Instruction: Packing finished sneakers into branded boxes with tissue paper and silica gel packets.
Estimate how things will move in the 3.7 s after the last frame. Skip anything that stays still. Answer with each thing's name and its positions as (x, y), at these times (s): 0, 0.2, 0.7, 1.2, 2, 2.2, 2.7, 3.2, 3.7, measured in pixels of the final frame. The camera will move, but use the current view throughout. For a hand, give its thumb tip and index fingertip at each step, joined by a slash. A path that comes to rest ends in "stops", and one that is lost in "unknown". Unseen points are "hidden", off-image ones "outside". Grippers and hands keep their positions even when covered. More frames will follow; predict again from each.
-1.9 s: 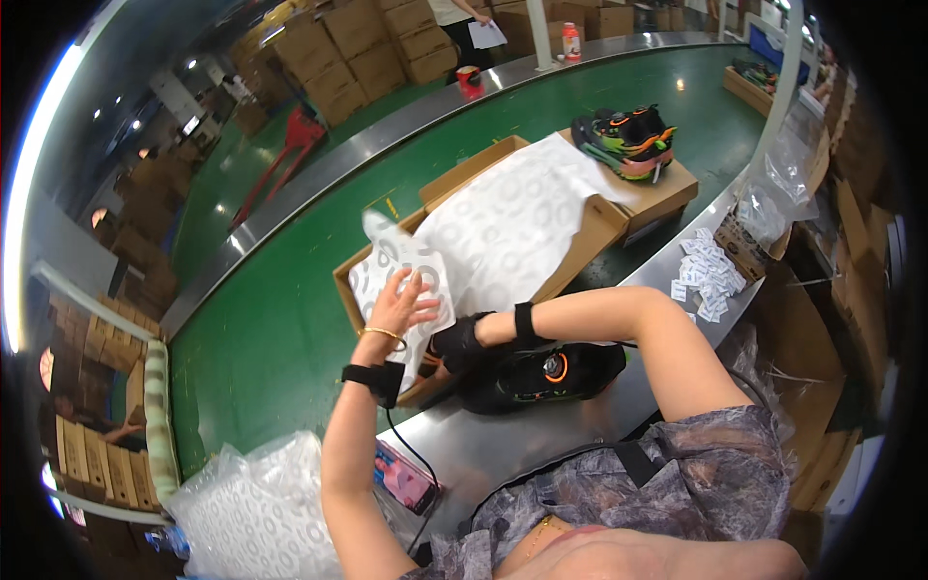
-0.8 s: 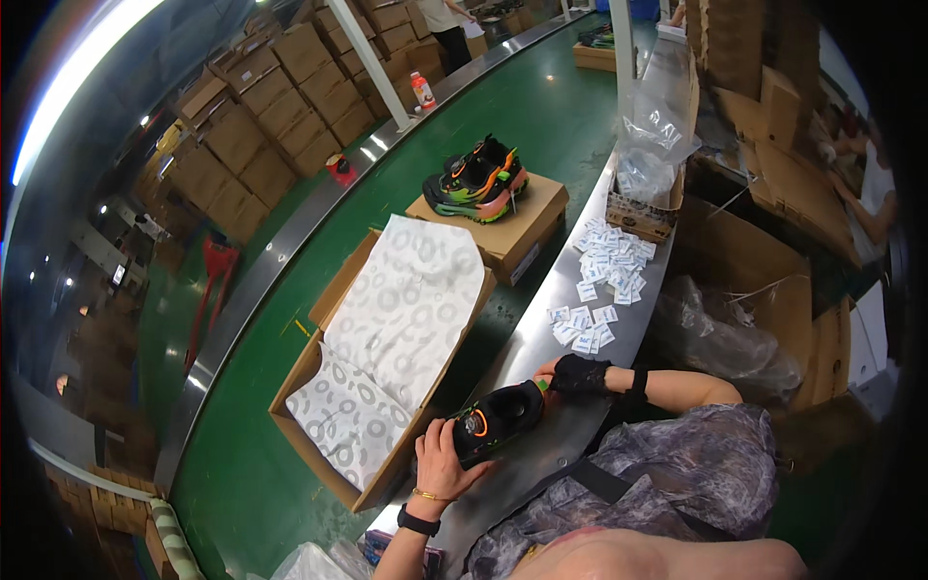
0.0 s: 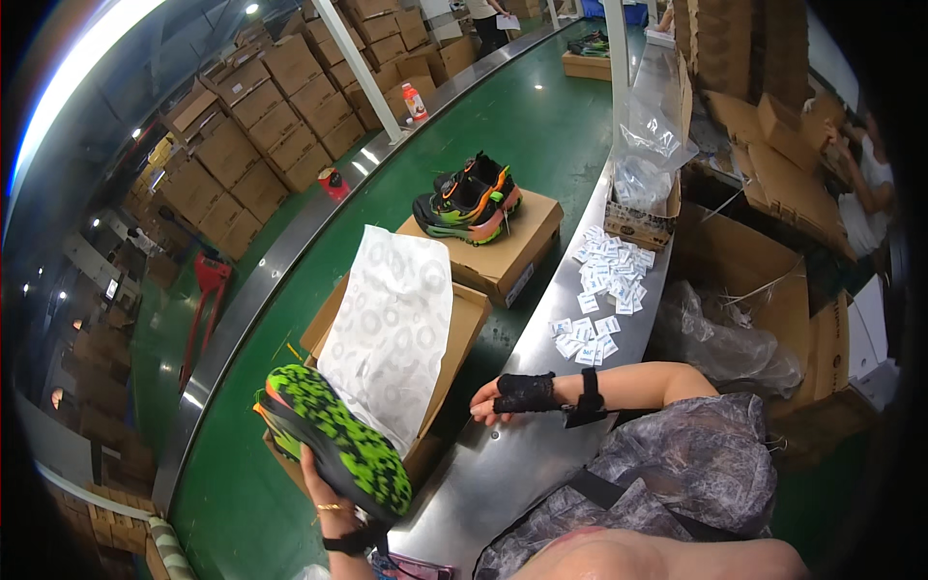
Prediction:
brown 361° kids shoebox: (389, 406) (368, 412) (338, 416) (350, 425) (408, 400) (419, 402) (420, 401) (418, 415) (403, 427)
black and green sneaker: (334, 439) (342, 418) (336, 417) hidden hidden hidden hidden hidden hidden
left hand: (304, 447)/(330, 428) (310, 419)/(342, 420) (292, 462)/(306, 459) (319, 476)/(330, 469) (354, 454)/(369, 443) (372, 467)/(380, 452) (367, 454)/(389, 440) (360, 462)/(380, 442) (319, 487)/(354, 455)
right hand: (474, 412)/(474, 413) (439, 408)/(437, 407) (401, 393)/(379, 362) (409, 425)/(383, 423) (444, 479)/(416, 469) (452, 499)/(434, 494) (451, 495)/(434, 489) (488, 391)/(482, 344) (419, 370)/(410, 326)

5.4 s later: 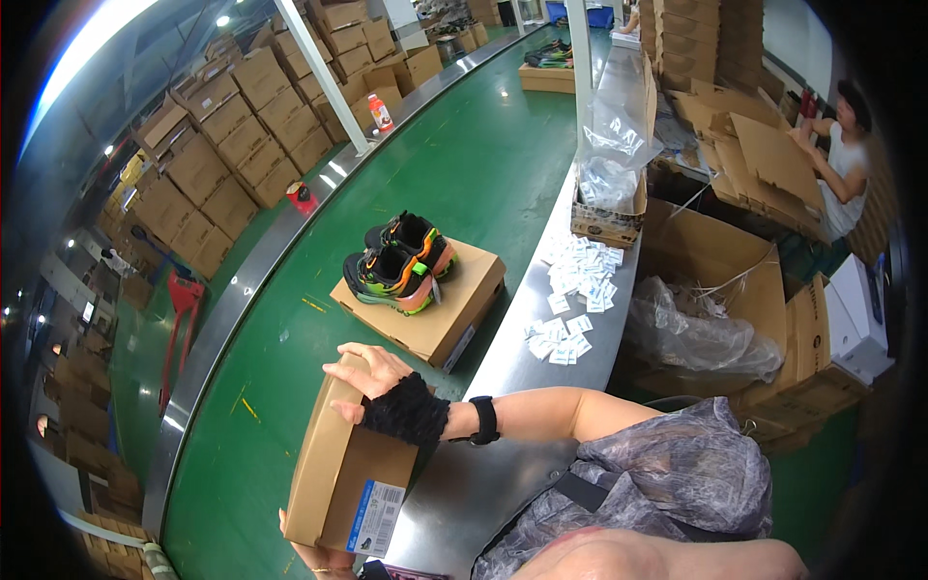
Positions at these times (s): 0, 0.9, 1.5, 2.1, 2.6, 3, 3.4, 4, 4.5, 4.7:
brown 361° kids shoebox: (348, 467) (345, 469) (341, 450) (300, 496) hidden hidden hidden hidden hidden hidden
left hand: (283, 509)/(311, 485) (275, 517)/(303, 494) (278, 515)/(308, 491) (284, 540)/(287, 528) (328, 568)/(309, 576) (430, 552)/(379, 561) (511, 508)/(442, 513) unknown
right hand: (340, 403)/(333, 365) (333, 413)/(327, 375) (356, 404)/(344, 369) (378, 442)/(363, 388) (434, 474)/(416, 455) (452, 480)/(430, 461) (498, 506)/(465, 480) unknown

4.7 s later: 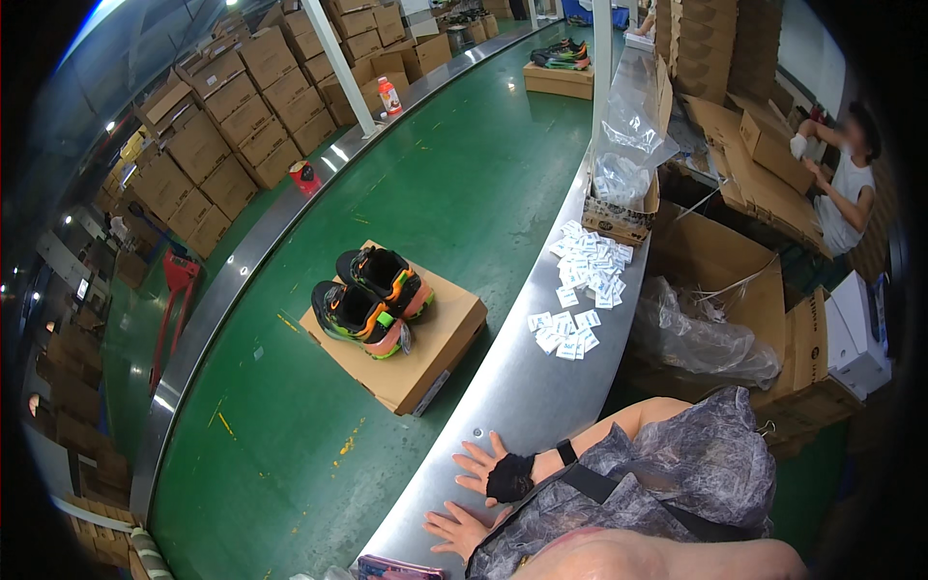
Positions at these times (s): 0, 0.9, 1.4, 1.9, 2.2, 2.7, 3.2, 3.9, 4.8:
brown 361° kids shoebox: (402, 345) (402, 345) (402, 345) (402, 345) (402, 345) (402, 345) (402, 345) (415, 333) (427, 315)
black and green sneaker: (357, 319) (357, 319) (357, 319) (357, 319) (357, 319) (346, 348) (467, 452) (513, 481) (513, 481)
black and green sneaker: (386, 281) (386, 281) (386, 281) (386, 281) (386, 281) (353, 297) (429, 403) (480, 444) (480, 444)

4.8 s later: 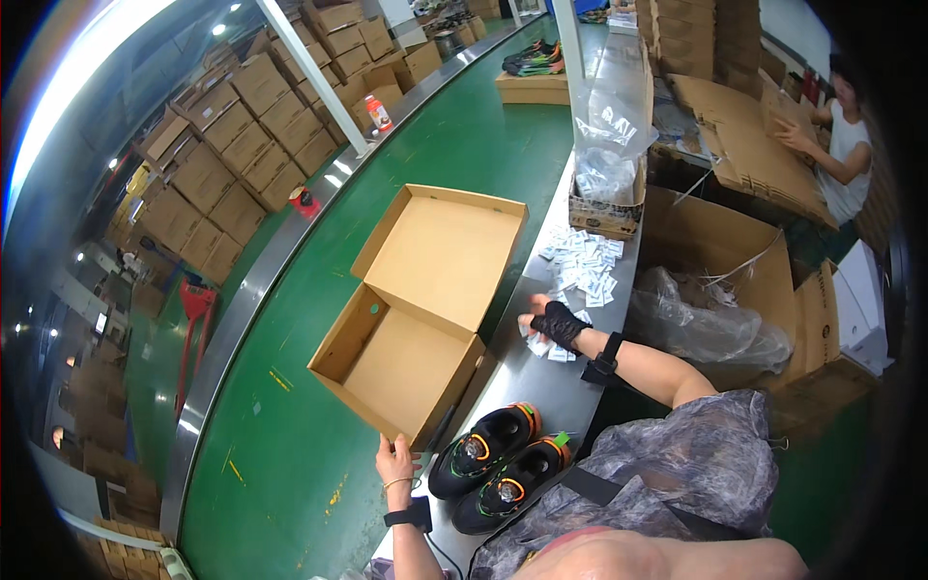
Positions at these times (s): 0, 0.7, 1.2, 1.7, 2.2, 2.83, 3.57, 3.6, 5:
white patterned tissue paper: hidden hidden hidden hidden hidden (282, 571) (308, 469) (311, 459) (411, 290)
left hand: (401, 435)/(393, 427) (301, 544)/(296, 542) (293, 545)/(291, 538) (291, 539)/(291, 530) (289, 539)/(290, 529) (281, 579)/(283, 564) (318, 419)/(328, 411) (328, 392)/(337, 387) (367, 429)/(376, 429)
right hand: (522, 319)/(529, 301) (534, 328)/(532, 319) (536, 325)/(532, 318) (536, 327)/(532, 319) (535, 326)/(531, 319) (515, 414)/(499, 410) (410, 450)/(375, 398) (399, 433)/(374, 386) (554, 462)/(554, 458)

